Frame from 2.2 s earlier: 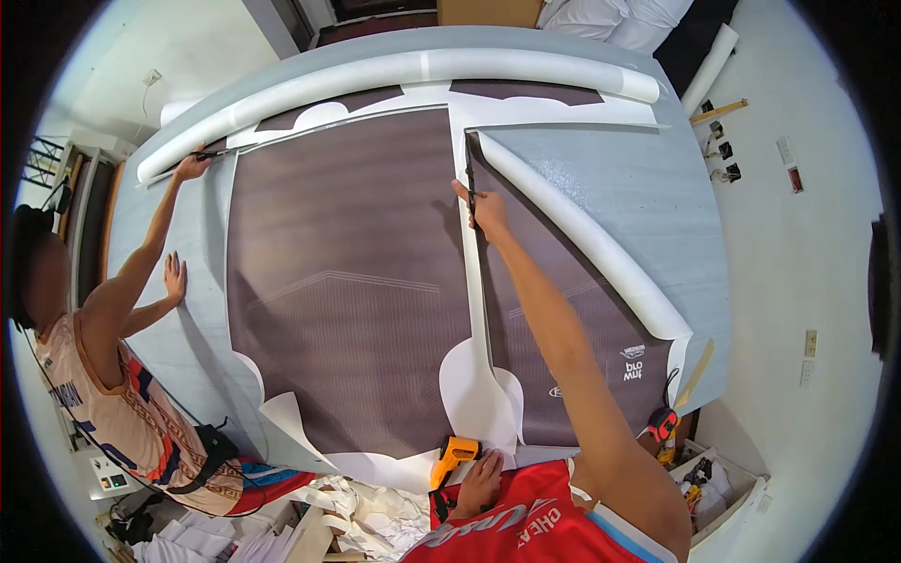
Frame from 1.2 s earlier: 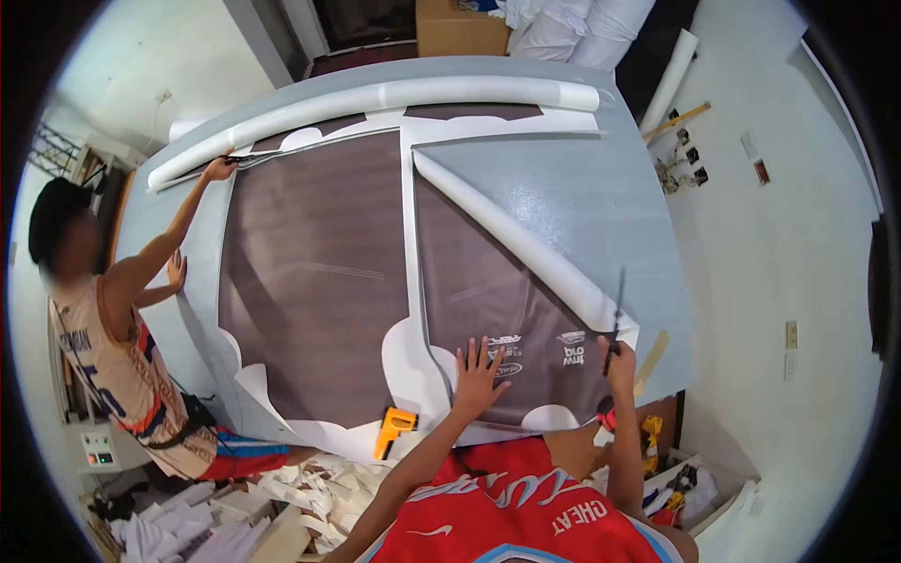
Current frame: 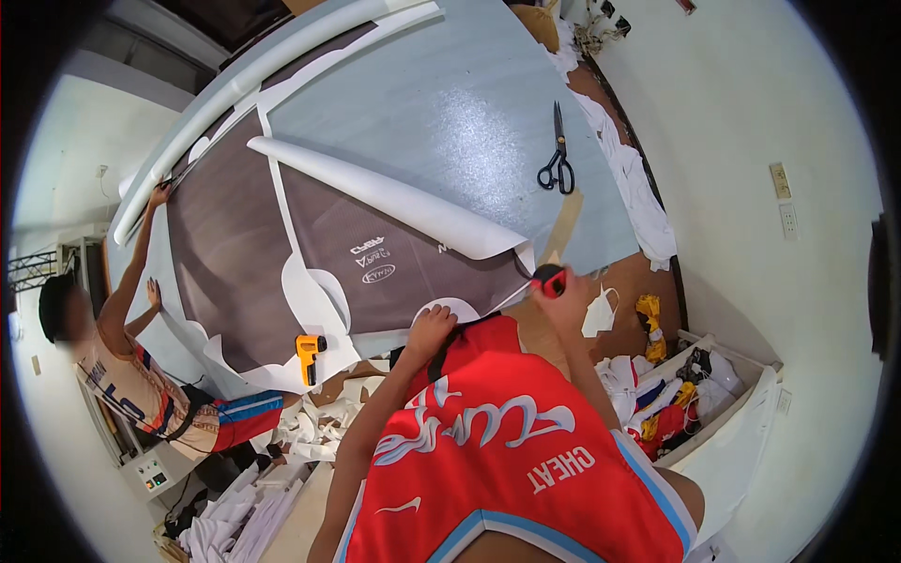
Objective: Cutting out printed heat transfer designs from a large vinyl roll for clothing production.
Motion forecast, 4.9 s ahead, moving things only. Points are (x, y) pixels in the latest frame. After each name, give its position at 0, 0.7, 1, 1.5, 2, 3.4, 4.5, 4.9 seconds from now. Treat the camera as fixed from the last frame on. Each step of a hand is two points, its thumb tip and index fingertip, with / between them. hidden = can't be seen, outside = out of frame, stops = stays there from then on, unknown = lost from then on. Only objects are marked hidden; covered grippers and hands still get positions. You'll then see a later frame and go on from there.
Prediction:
red and black tape measure: (549, 280) (569, 236) stops
brown printed transfer panel with several logos: (394, 239) (426, 436) (429, 501) (585, 557) (623, 547) (710, 524) (701, 485) (702, 483)
left hand: (448, 326)/(450, 320) (343, 555)/(367, 558) outside outside outside (760, 432)/(760, 426) (755, 385)/(756, 382) (752, 378)/(756, 371)
right hand: (535, 289)/(564, 264) (521, 387)/(504, 322) (516, 461)/(505, 438) (595, 562)/(610, 551) (624, 539)/(630, 531) (729, 549)/(726, 550) (715, 513)/(713, 516) (717, 520)/(717, 514)

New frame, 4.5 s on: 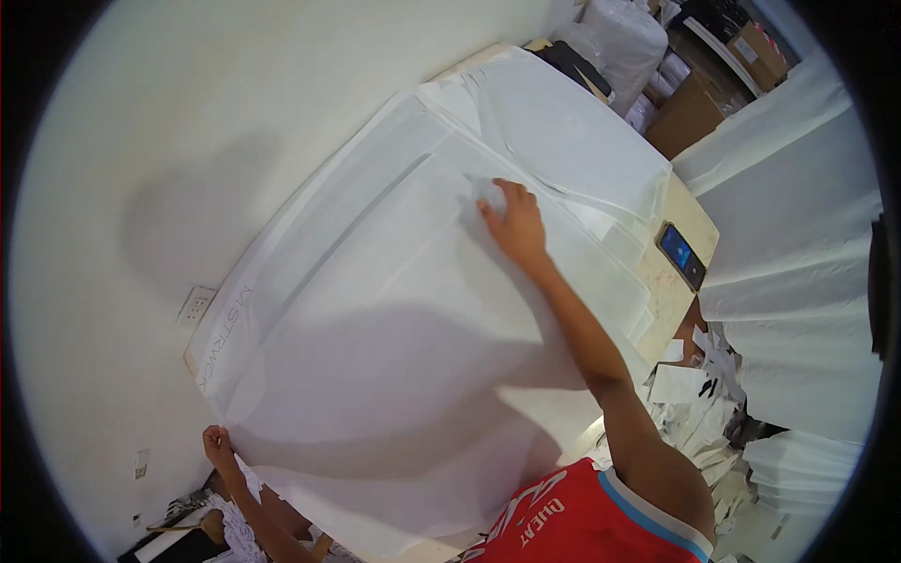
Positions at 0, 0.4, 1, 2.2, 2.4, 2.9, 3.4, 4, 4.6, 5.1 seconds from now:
brown printed transfer panel with several logos: (415, 359) (411, 353) (399, 332) (437, 327) (430, 331) (424, 333) (429, 339) (420, 334) (403, 350) (403, 350)
left hand: (225, 428)/(223, 428) (227, 425)/(219, 420) (224, 396)/(212, 391) (386, 453)/(350, 438) (395, 464)/(361, 451) (400, 463)/(369, 449) (400, 466)/(372, 451) (397, 463)/(368, 449) (377, 460)/(344, 450) (384, 466)/(348, 455)
right hand: (476, 211)/(493, 189) (488, 192)/(479, 191) (495, 154)/(471, 140) (576, 305)/(585, 287) (598, 308)/(589, 316) (619, 323)/(627, 296) (634, 305)/(629, 289) (588, 301)/(605, 270) (540, 257)/(554, 226) (424, 182)/(429, 147)

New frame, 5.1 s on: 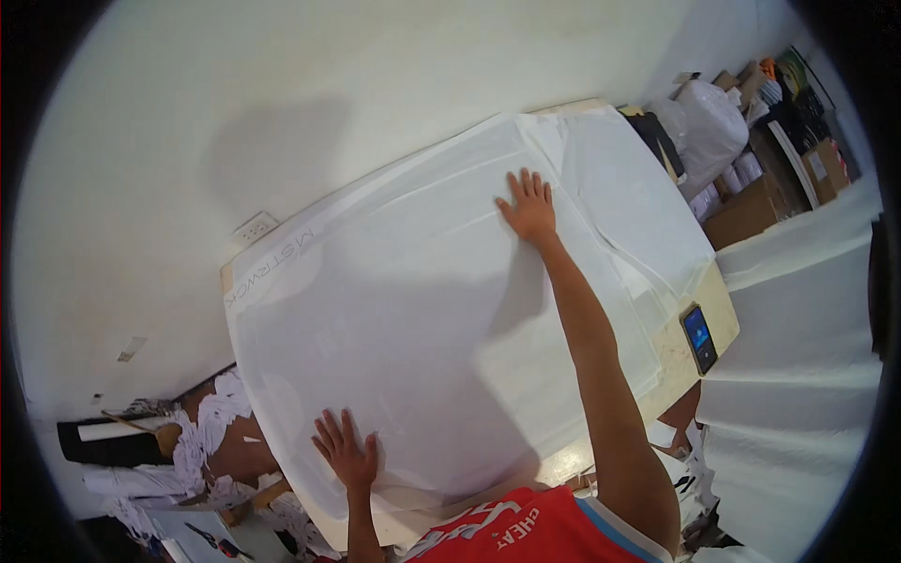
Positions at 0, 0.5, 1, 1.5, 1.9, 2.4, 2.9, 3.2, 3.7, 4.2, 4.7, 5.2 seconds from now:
left hand: (369, 435)/(341, 412) (371, 436)/(343, 414) (375, 436)/(346, 414) (412, 250)/(381, 215) (385, 230)/(362, 208) (329, 252)/(303, 229) (473, 445)/(451, 416) (469, 444)/(448, 417) (427, 449)/(399, 430) (362, 453)/(328, 447) (379, 452)/(350, 435) outside
right hand: (499, 199)/(513, 170) (478, 198)/(486, 170) (401, 219)/(406, 187) (407, 219)/(405, 189) (415, 212)/(410, 187) (414, 208)/(410, 179) (501, 428)/(494, 395) (589, 360)/(605, 331) (554, 390)/(563, 358) (598, 358)/(616, 325) (506, 393)/(512, 360) (507, 378)/(514, 343)

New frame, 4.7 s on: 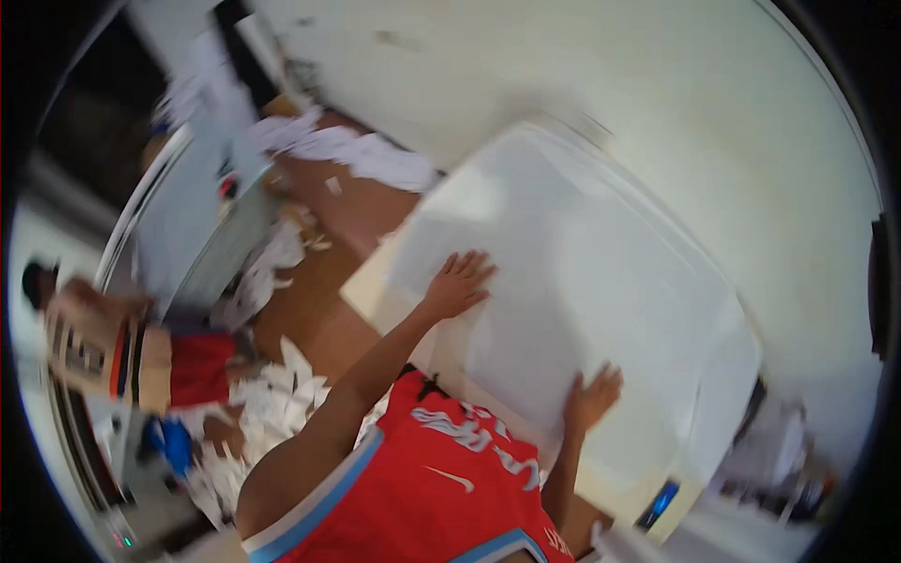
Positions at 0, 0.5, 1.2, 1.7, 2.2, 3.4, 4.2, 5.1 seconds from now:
curled brown transfer panel with white back: hidden (108, 432) (108, 432) (108, 432) (108, 432) (108, 432) (107, 440) (192, 510)
left hand: (484, 295)/(490, 264) (292, 334)/(272, 332) (323, 387)/(326, 396) (322, 376)/(322, 380) (299, 404)/(302, 404) (313, 555)/(321, 552) (246, 451)/(251, 443) (205, 509)/(219, 518)
right hand: (582, 374)/(611, 363) (587, 370)/(614, 361) (602, 366)/(623, 362) (487, 351)/(511, 336) (362, 299)/(368, 276) (161, 450)/(161, 445) (115, 435)/(118, 429) (185, 495)/(182, 487)

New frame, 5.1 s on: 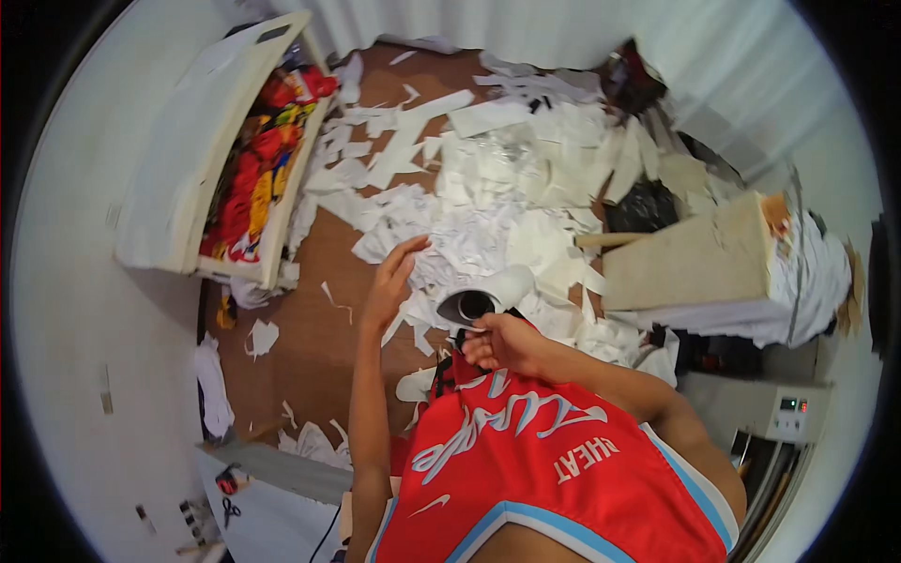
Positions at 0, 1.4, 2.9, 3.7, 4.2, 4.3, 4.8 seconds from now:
curled brown transfer panel with white back: (487, 296) (286, 125) (178, 21) (122, 82) (112, 147) (108, 162) (115, 200)
left hand: (411, 257)/(424, 241) (239, 161)/(237, 157) (145, 54)/(167, 23) (100, 97)/(91, 100) (68, 140)/(63, 150) (59, 160)/(56, 171) (39, 210)/(39, 223)
right hand: (476, 323)/(469, 337) (275, 76)/(294, 76) (216, 14)/(204, 18) (184, 68)/(180, 62) (203, 69)/(193, 72) (209, 85)/(199, 88) (252, 96)/(247, 97)

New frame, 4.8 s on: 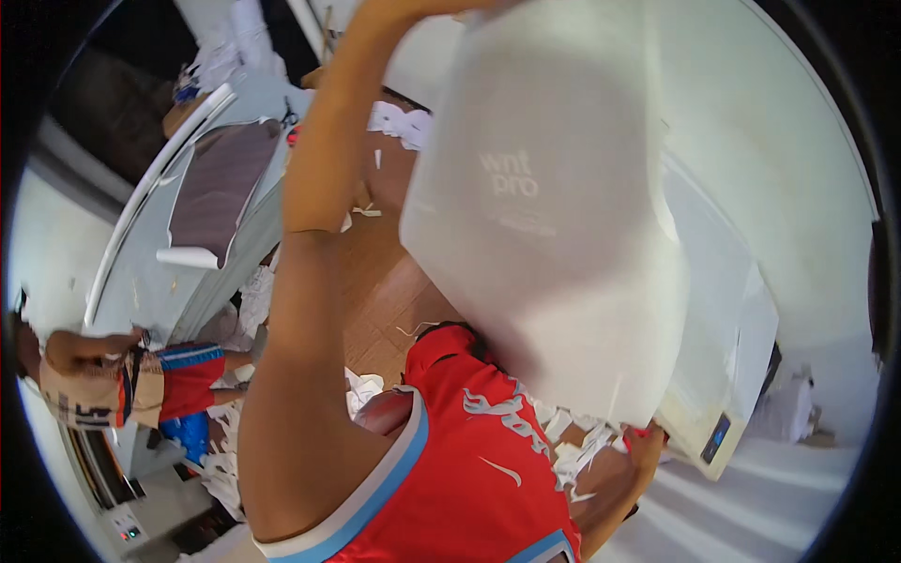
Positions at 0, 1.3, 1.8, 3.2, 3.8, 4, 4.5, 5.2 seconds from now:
curled brown transfer panel with white back: (549, 218) (677, 245) (630, 249) (658, 290) (659, 281) (668, 267) (653, 250) (639, 255)
left hand: outside (544, 74)/(535, 76) (590, 142)/(588, 132) (646, 172)/(639, 168) (632, 163)/(627, 160) (644, 174)/(637, 159) (586, 228)/(579, 201) (557, 216)/(552, 188)
right hand: (625, 424)/(633, 415) (777, 346)/(749, 324) (690, 328)/(682, 335) (722, 345)/(720, 358) (703, 381)/(705, 382) (703, 377)/(708, 379) (716, 362)/(726, 372) (656, 356)/(676, 350)

